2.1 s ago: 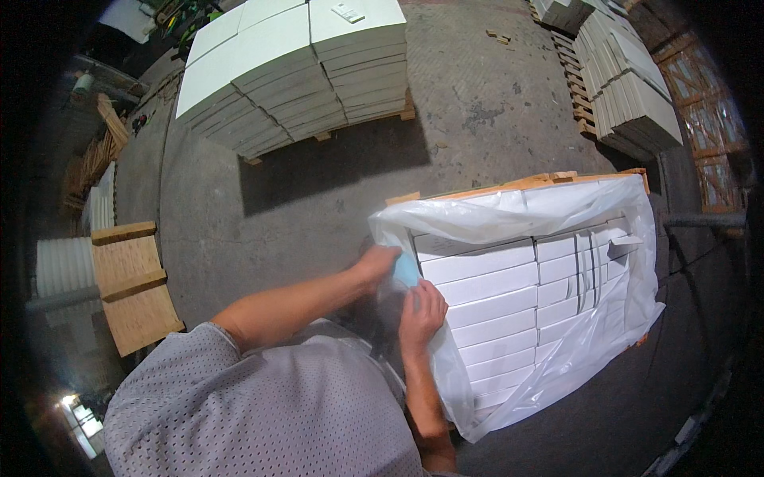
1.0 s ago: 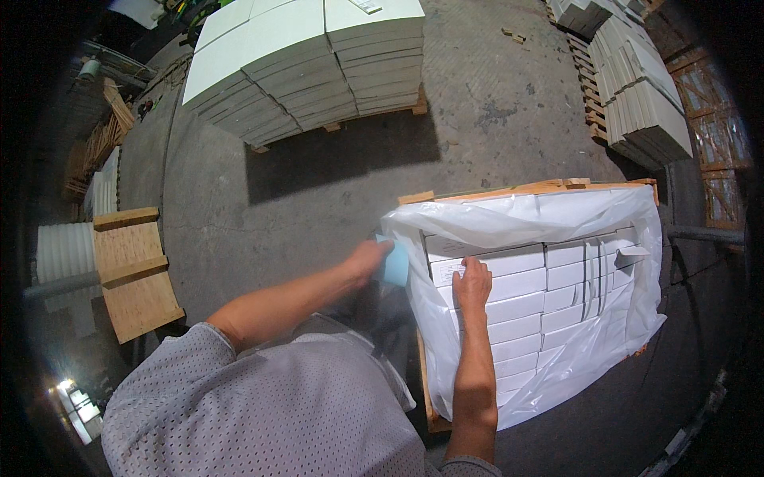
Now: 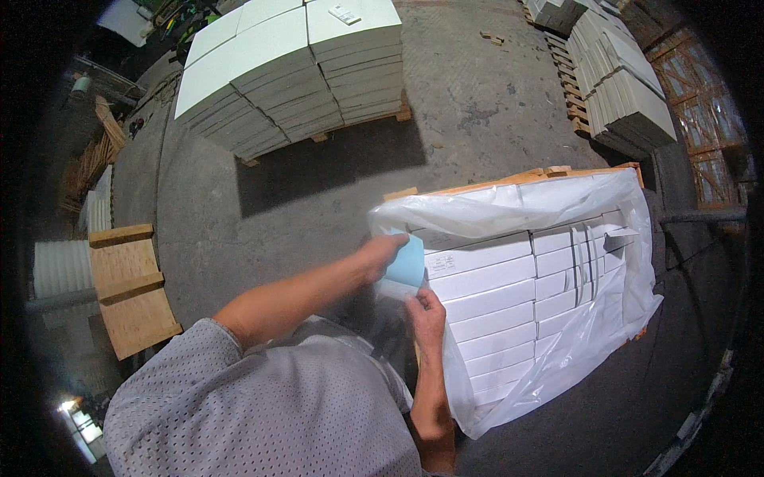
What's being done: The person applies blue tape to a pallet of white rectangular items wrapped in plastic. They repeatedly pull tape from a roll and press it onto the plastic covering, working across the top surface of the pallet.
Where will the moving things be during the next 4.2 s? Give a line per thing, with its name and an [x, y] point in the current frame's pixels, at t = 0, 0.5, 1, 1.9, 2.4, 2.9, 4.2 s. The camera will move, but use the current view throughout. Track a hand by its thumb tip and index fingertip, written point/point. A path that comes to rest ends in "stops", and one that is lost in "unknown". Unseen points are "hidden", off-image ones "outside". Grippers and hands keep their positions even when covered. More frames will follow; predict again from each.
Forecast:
blue label backing strip: [405, 265] [411, 275] [409, 275] [386, 268] [383, 271] [389, 269] [376, 309]
left hand: [406, 235]/[412, 246] [412, 274]/[411, 274] [411, 269]/[411, 275] [387, 265]/[387, 270] [384, 272]/[382, 277] [390, 271]/[390, 276] [379, 306]/[384, 311]
right hand: [408, 299]/[411, 293] [419, 296]/[430, 285] [415, 295]/[424, 286] [461, 295]/[469, 285] [450, 290]/[457, 280] [454, 283]/[458, 279] [383, 331]/[395, 317]

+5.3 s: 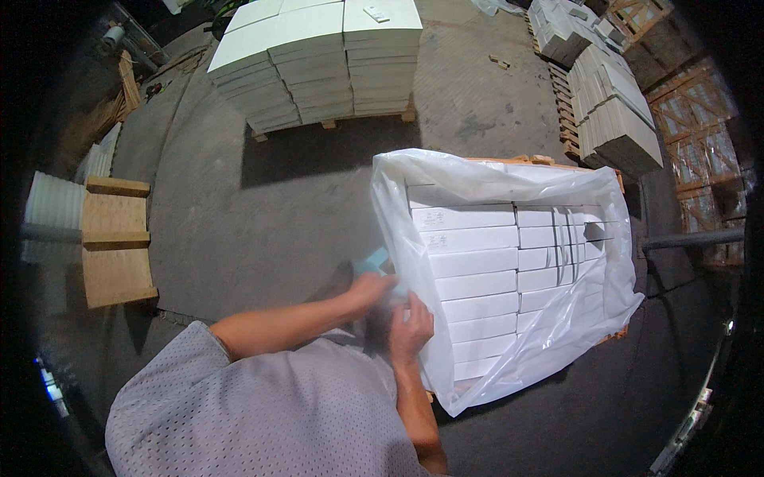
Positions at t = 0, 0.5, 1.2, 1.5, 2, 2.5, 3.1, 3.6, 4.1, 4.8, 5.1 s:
blue label backing strip: [382, 272] [390, 280] [388, 268] [386, 256] [387, 259] [378, 257] [390, 265] [396, 290] [406, 307] [398, 321] [377, 309]
left hand: [394, 278]/[393, 292] [389, 274]/[397, 282] [402, 286]/[391, 286] [386, 284]/[378, 287] [388, 286]/[382, 287] [376, 275]/[373, 282] [400, 243]/[404, 253] [400, 276]/[396, 289] [409, 305]/[406, 313] [398, 310]/[397, 320] [371, 294]/[377, 300]
right hand: [403, 303]/[411, 292] [413, 307]/[417, 303] [458, 278]/[464, 274] [445, 271]/[450, 265] [438, 269]/[449, 259] [446, 253]/[444, 252] [385, 293]/[389, 290] [398, 309]/[414, 305] [414, 334]/[426, 323] [411, 345]/[417, 340] [452, 309]/[457, 308]

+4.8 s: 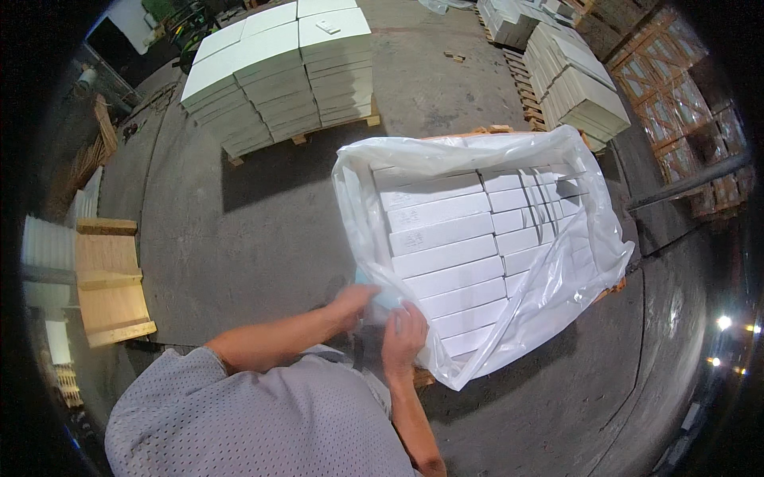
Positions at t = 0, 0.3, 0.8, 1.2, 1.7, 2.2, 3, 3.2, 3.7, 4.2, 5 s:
blue label backing strip: [380, 295] [360, 290] [350, 290] [351, 288] [371, 288] [390, 281] [395, 294] [391, 297] [382, 294] [359, 298] [362, 302]
left hand: [379, 286]/[381, 297] [352, 275]/[359, 281] [342, 281]/[347, 289] [345, 277]/[351, 286] [368, 271]/[372, 281] [395, 269]/[397, 277] [395, 284]/[394, 293] [392, 288]/[391, 293] [384, 286]/[385, 293] [360, 284]/[364, 289] [357, 289]/[361, 294]
right hand: [395, 314]/[400, 307] [434, 279]/[439, 277] [423, 266]/[430, 258] [426, 263]/[438, 256] [428, 266]/[423, 265] [395, 309]/[395, 305] [403, 308]/[414, 298] [401, 310]/[412, 298] [400, 312]/[406, 308] [446, 292]/[454, 288] [431, 288]/[441, 281]

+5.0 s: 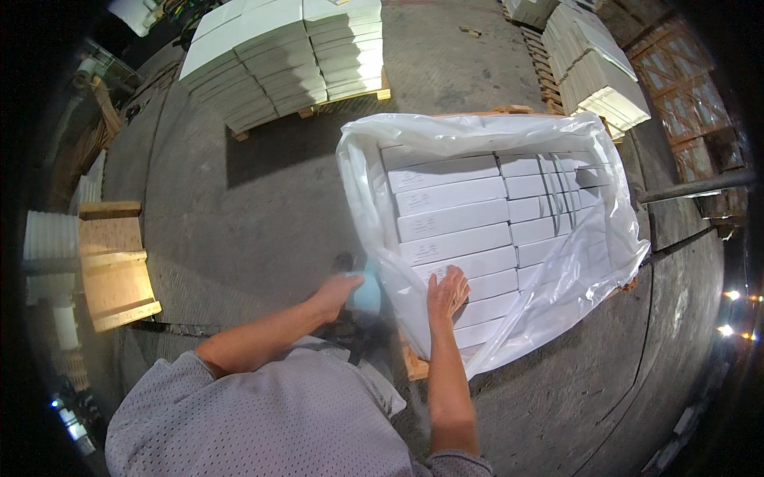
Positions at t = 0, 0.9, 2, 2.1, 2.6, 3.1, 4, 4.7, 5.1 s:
blue label backing strip: [365, 290] [396, 296] [392, 326] [396, 325] [426, 340] [418, 336] [418, 307] [391, 310] [391, 309]
small printed label: hidden hidden hidden hidden hidden hidden [477, 298] [435, 297] [432, 298]
left hand: [361, 277]/[365, 282] [396, 272]/[401, 280] [400, 345]/[400, 347] [405, 348]/[403, 348] [431, 350]/[432, 351] [426, 339]/[424, 344] [431, 334]/[422, 331] [393, 343]/[389, 339] [393, 341]/[390, 337]
right hand: [439, 277]/[451, 270] [394, 321]/[401, 307] [402, 369]/[414, 360] [406, 371]/[417, 363] [447, 380]/[459, 371] [434, 370]/[444, 362] [487, 302]/[490, 300] [444, 294]/[449, 288] [447, 294]/[457, 285]

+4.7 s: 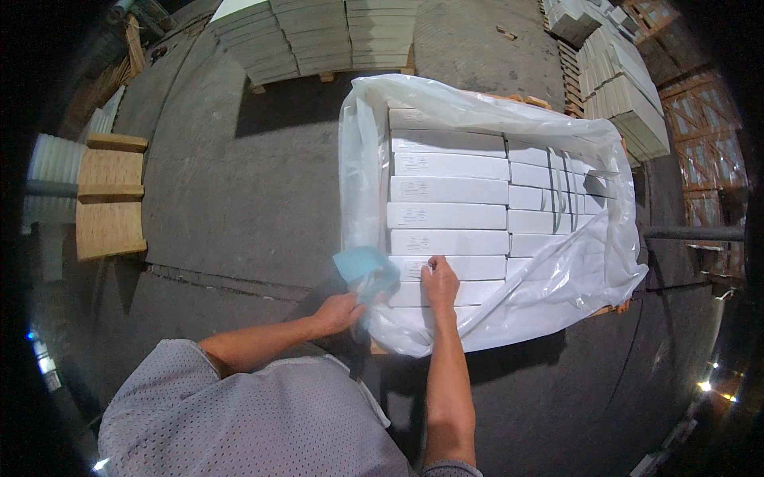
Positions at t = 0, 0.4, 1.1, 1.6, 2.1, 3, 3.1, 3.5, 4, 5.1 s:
blue label backing strip: [368, 273] [368, 272] [377, 273] [393, 279] [390, 278] [386, 275] [384, 271] [384, 268] [385, 268] [350, 266]
left hand: [363, 308]/[360, 304] [363, 306]/[361, 302] [378, 266]/[378, 280] [399, 280]/[393, 286] [397, 304]/[390, 302] [383, 288]/[383, 289] [381, 286]/[381, 286] [379, 284]/[380, 281] [383, 283]/[382, 284] [342, 284]/[346, 287]
right hand: [427, 268]/[433, 263] [430, 268]/[441, 260] [419, 295]/[419, 282] [405, 327]/[419, 310] [399, 329]/[410, 316] [388, 324]/[401, 316] [386, 323]/[400, 315] [388, 319]/[401, 312] [390, 318]/[400, 313] [423, 294]/[429, 288]

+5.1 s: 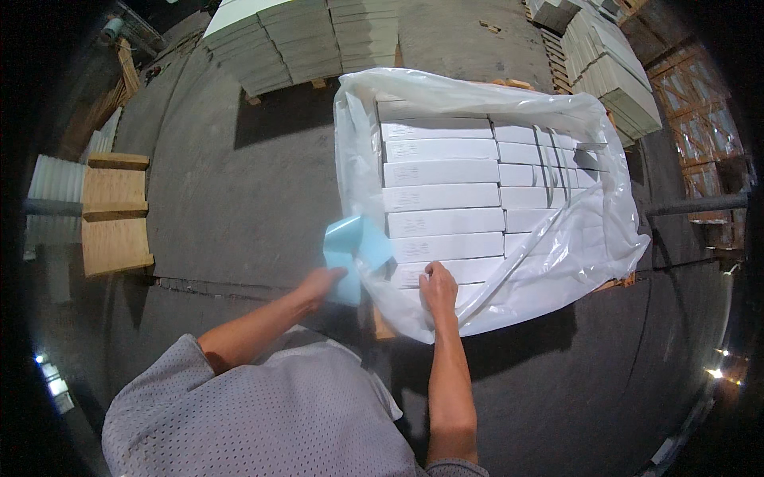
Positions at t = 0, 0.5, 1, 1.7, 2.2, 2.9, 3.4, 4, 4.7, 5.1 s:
blue label backing strip: [351, 253] [351, 251] [359, 260] [396, 274] [396, 270] [388, 268] [386, 269] [352, 259] [352, 265] [372, 279]
small printed label: hidden hidden hidden hidden hidden hidden hidden [452, 297] [433, 298] [449, 308]
left hand: [344, 271]/[348, 275] [347, 270]/[350, 275] [360, 270]/[360, 272] [420, 259]/[420, 270] [426, 291]/[418, 296] [402, 276]/[401, 281] [396, 270]/[399, 272] [354, 270]/[358, 276] [360, 293]/[361, 294] [380, 324]/[380, 316]
right hand: [424, 276]/[430, 270] [423, 274]/[431, 268] [430, 262]/[426, 262] [412, 312]/[416, 305] [426, 321]/[439, 309] [412, 310]/[424, 303] [410, 312]/[421, 306] [461, 307]/[464, 306] [442, 301]/[450, 294] [454, 315]/[460, 311]

